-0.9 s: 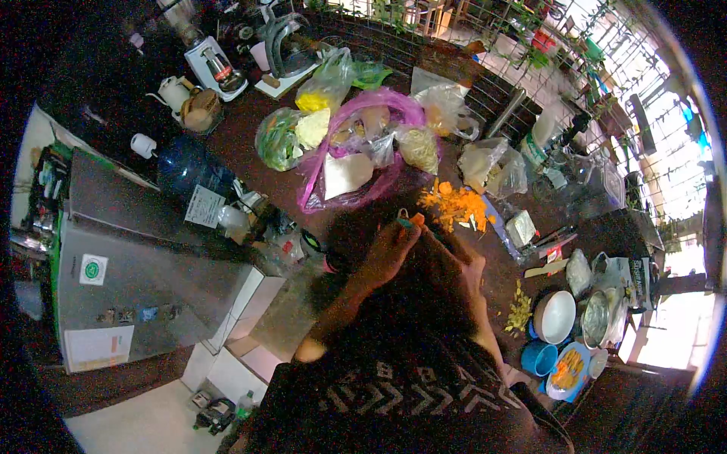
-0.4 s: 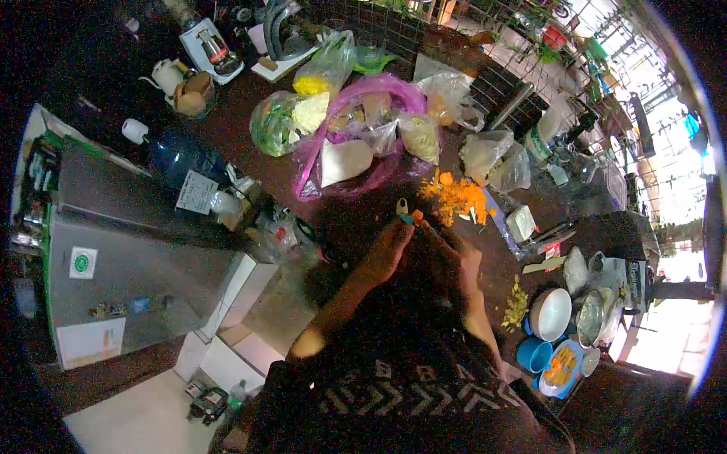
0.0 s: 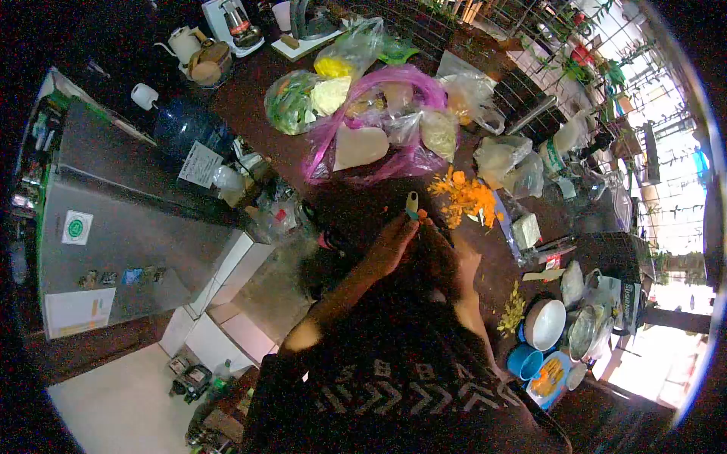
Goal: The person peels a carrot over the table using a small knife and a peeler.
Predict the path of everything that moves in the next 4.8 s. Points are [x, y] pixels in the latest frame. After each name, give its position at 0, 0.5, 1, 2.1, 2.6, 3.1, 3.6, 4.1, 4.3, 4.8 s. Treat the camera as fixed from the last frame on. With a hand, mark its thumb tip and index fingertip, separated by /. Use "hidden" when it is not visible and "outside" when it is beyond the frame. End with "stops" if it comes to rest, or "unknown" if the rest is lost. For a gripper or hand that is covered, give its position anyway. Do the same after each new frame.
orange carrot: [419, 218] [419, 227] [418, 236] [353, 222] [345, 225] [363, 200] [331, 218] [342, 228] [352, 232] [372, 238]
small knife with teal handle: [415, 217] [426, 215] [450, 232] [485, 239] stops
pale green vegetable peeler: [412, 204] [412, 204] [412, 204] [408, 215] [429, 207] [415, 204] [404, 207] [378, 220] [397, 209] [405, 189]
left hand: [413, 223]/[423, 217] [413, 220]/[421, 226] [414, 226]/[419, 235] [372, 241]/[362, 194] [319, 192]/[352, 199] [330, 160]/[363, 154] [289, 183]/[317, 174] [298, 202]/[327, 170] [321, 205]/[338, 159] [351, 212]/[359, 160]
right hand: [439, 242]/[438, 224] [444, 237]/[443, 219] [436, 222]/[437, 212] [422, 218]/[405, 208] [438, 227]/[437, 192] [417, 237]/[408, 193] [422, 201]/[394, 180] [385, 247]/[387, 242] [395, 231]/[399, 219] [410, 204]/[402, 183]

